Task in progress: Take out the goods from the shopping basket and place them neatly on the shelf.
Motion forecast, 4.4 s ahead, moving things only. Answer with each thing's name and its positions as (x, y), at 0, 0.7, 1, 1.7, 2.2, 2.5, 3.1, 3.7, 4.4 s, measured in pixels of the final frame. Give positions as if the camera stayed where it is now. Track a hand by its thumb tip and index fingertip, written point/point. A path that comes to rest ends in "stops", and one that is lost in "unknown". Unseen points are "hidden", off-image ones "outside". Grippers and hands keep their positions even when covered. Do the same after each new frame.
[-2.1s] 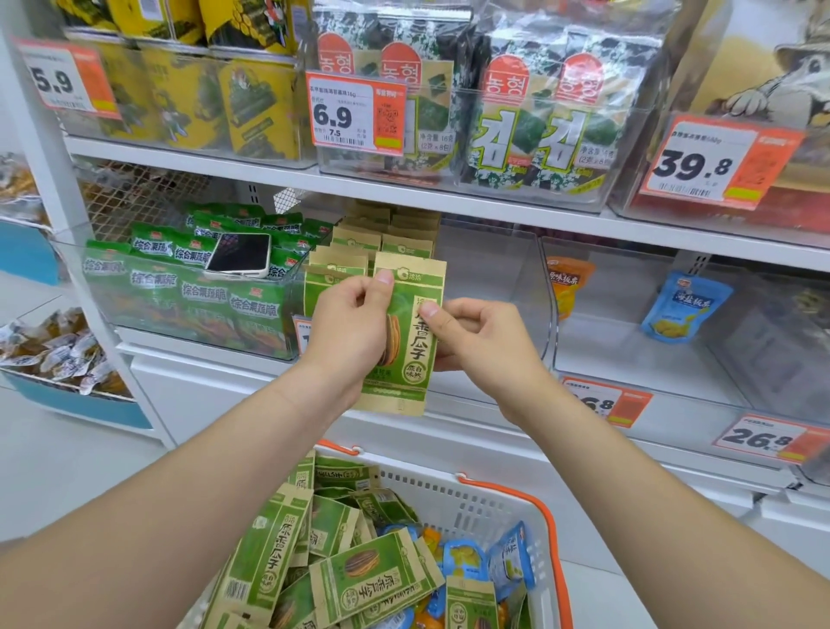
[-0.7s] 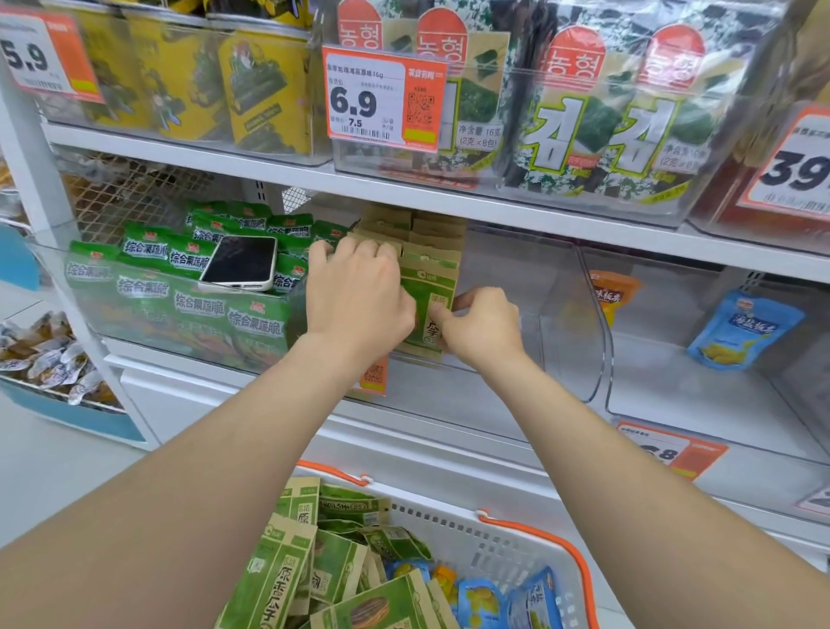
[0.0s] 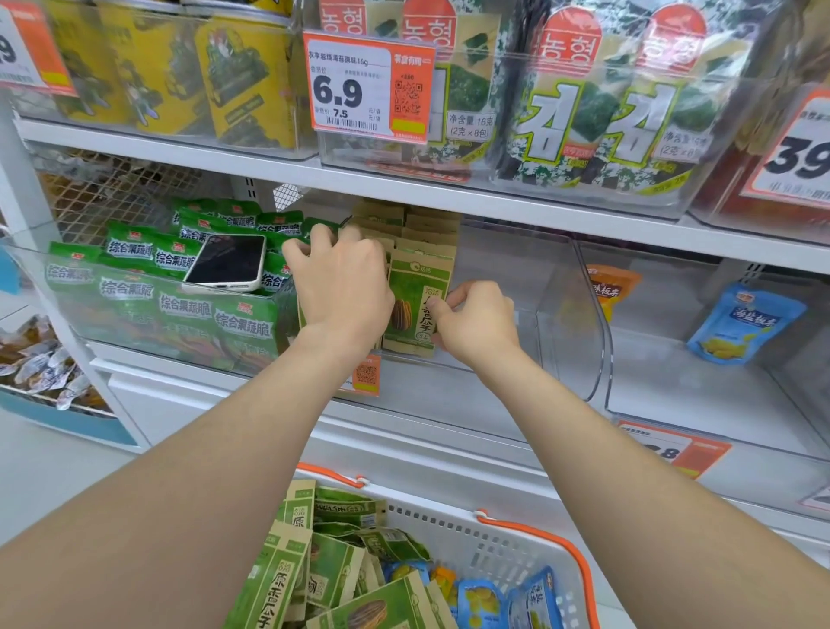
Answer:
green sunflower seed packet: outside outside outside outside outside outside (459, 484) (466, 403) (424, 317)
left hand: (369, 273)/(369, 270) (385, 270)/(377, 248) (412, 303)/(406, 275) (407, 615)/(390, 611) outside/(438, 615) outside/(425, 619) (436, 422)/(391, 470) (434, 350)/(454, 375) (390, 335)/(321, 276)
right hand: (431, 293)/(443, 314) (440, 305)/(445, 332) (466, 325)/(452, 324) outside outside/(470, 625) outside (511, 442)/(512, 442) (491, 366)/(476, 367) (447, 315)/(446, 313)

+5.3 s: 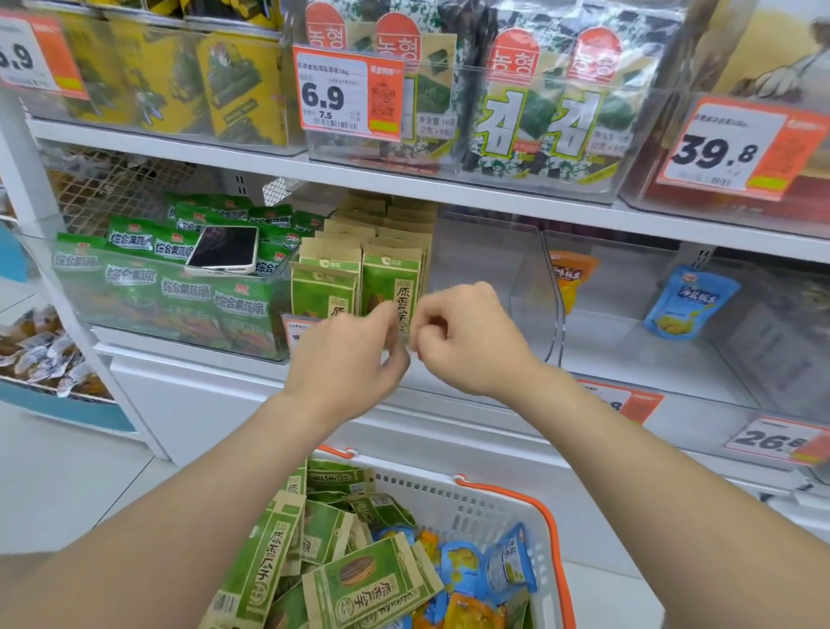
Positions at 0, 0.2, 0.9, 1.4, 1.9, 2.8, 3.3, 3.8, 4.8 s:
green sunflower seed packet: (519, 612) (519, 612) outside (444, 582) (413, 477) (409, 364) (412, 403) (410, 383) (423, 296)
left hand: (401, 342)/(387, 338) (418, 427)/(417, 417) (423, 576)/(421, 573) (384, 527)/(419, 516) (404, 424)/(394, 425) (354, 296)/(363, 367) (412, 310)/(402, 364) (382, 295)/(402, 338) (376, 247)/(386, 270)
right hand: (436, 332)/(417, 349) (454, 439)/(450, 459) outside (444, 543)/(434, 540) (410, 440)/(412, 413) (452, 311)/(435, 337) (434, 314)/(427, 365) (430, 333)/(431, 350) (430, 282)/(429, 270)

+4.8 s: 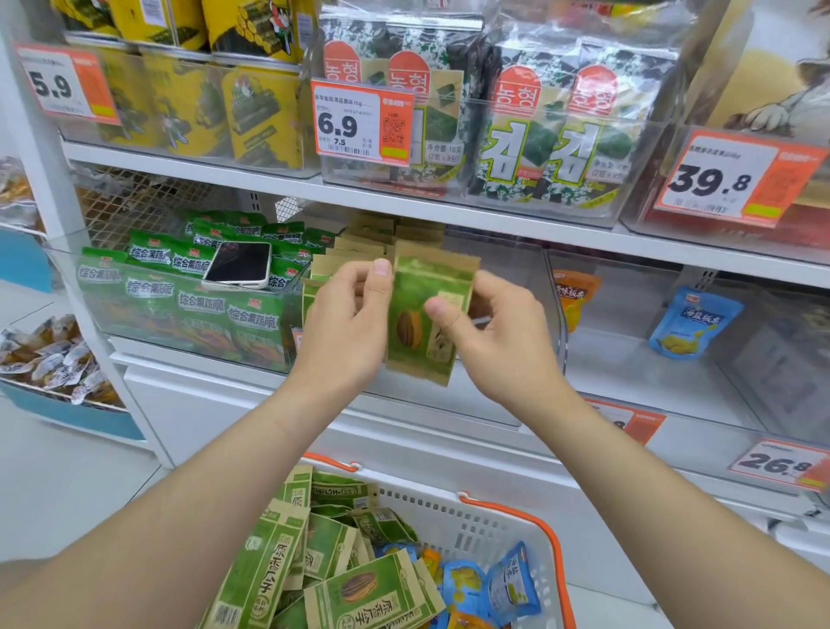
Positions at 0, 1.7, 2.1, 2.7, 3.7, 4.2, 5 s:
green sunflower seed packet: (428, 311) (393, 309) stops
green sunflower seed packet: outside outside outside outside (399, 469) (429, 401) (434, 305)
left hand: (383, 264)/(392, 286) (391, 535)/(374, 535) unknown
right hand: (434, 298)/(433, 287) (460, 578)/(455, 570) unknown

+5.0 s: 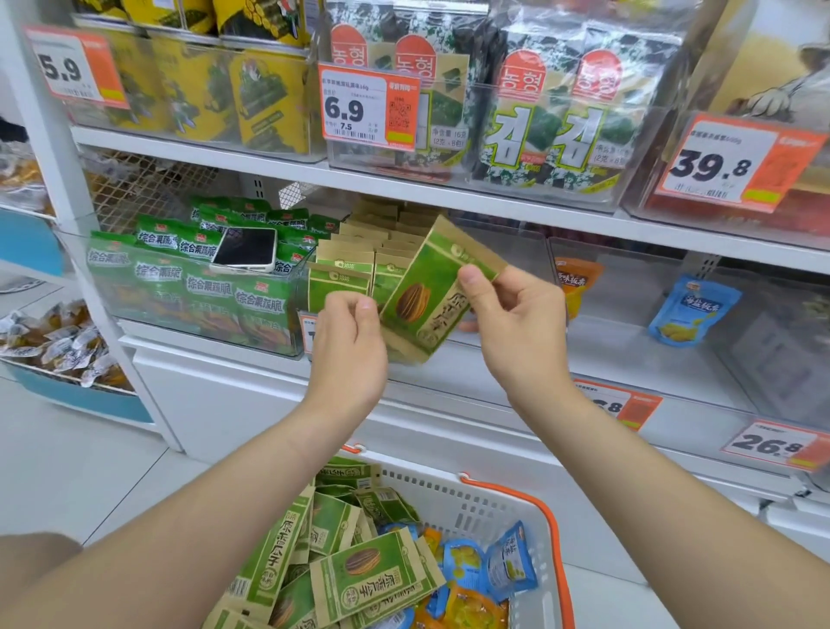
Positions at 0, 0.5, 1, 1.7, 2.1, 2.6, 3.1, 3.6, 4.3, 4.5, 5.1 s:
green sunflower seed packet: (438, 288) (400, 318) (390, 315) stops
green sunflower seed packet: outside outside outside outside outside outside (404, 517) (386, 424) (425, 359) (414, 356) (421, 290)
left hand: (363, 300)/(374, 304) (369, 354)/(355, 322) (373, 364)/(369, 350) (361, 611)/(350, 589) unknown
right hand: (469, 270)/(460, 265) (409, 291)/(424, 308) (416, 309)/(442, 293) outside/(427, 625) outside outside (426, 467)/(424, 479) (389, 457)/(399, 387) (423, 325)/(428, 313) (413, 320)/(420, 307) (431, 286)/(439, 263)

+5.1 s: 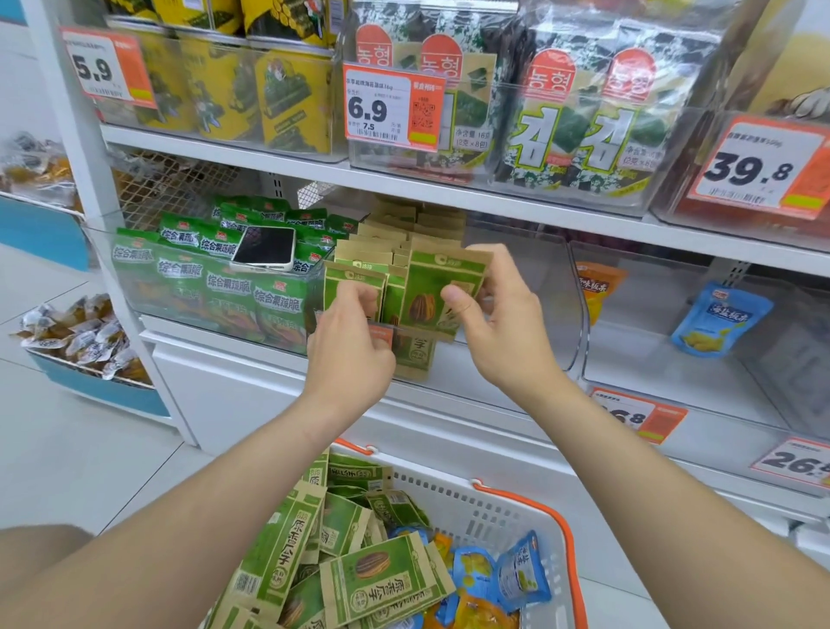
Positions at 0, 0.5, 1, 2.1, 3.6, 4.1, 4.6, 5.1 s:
green sunflower seed packet: (441, 293) (409, 321) stops
green sunflower seed packet: (377, 577) (377, 577) (377, 577) (377, 577) (405, 593) (475, 494) (479, 442) (501, 351)
left hand: (371, 344)/(376, 299) (376, 345)/(374, 295) (385, 352)/(372, 263) (438, 332)/(404, 281) (407, 616)/(412, 568) (489, 497)/(495, 471) (480, 400)/(472, 398) (465, 314)/(469, 329)
right hand: (451, 288)/(459, 266) (414, 320)/(418, 313) (415, 339)/(434, 331) (465, 303)/(466, 340) (471, 493)/(462, 488) (479, 457)/(482, 440) (480, 383)/(490, 393) (517, 326)/(505, 333)

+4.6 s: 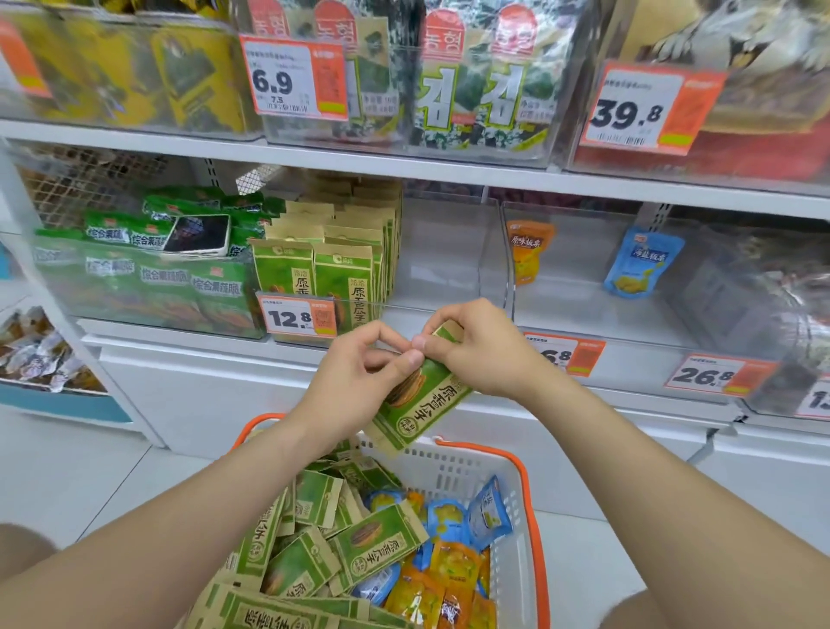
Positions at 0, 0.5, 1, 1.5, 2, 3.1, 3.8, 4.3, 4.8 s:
green sunflower seed packet: (421, 393) (430, 305) (438, 237) (423, 227) (420, 221) (419, 232) stops
orange snack pouch: (414, 599) (414, 599) (414, 599) (414, 599) (414, 599) (414, 599) (414, 599) (418, 593) (429, 406)
left hand: (416, 354)/(410, 353) (392, 275)/(400, 290) (386, 277)/(366, 234) (384, 268)/(378, 270) (383, 268)/(375, 271) (404, 460)/(399, 459) unknown
right hand: (416, 338)/(427, 347) (441, 280)/(432, 289) (459, 221)/(474, 218) (425, 228)/(456, 213) (425, 223)/(449, 220) (471, 484)/(471, 479) unknown

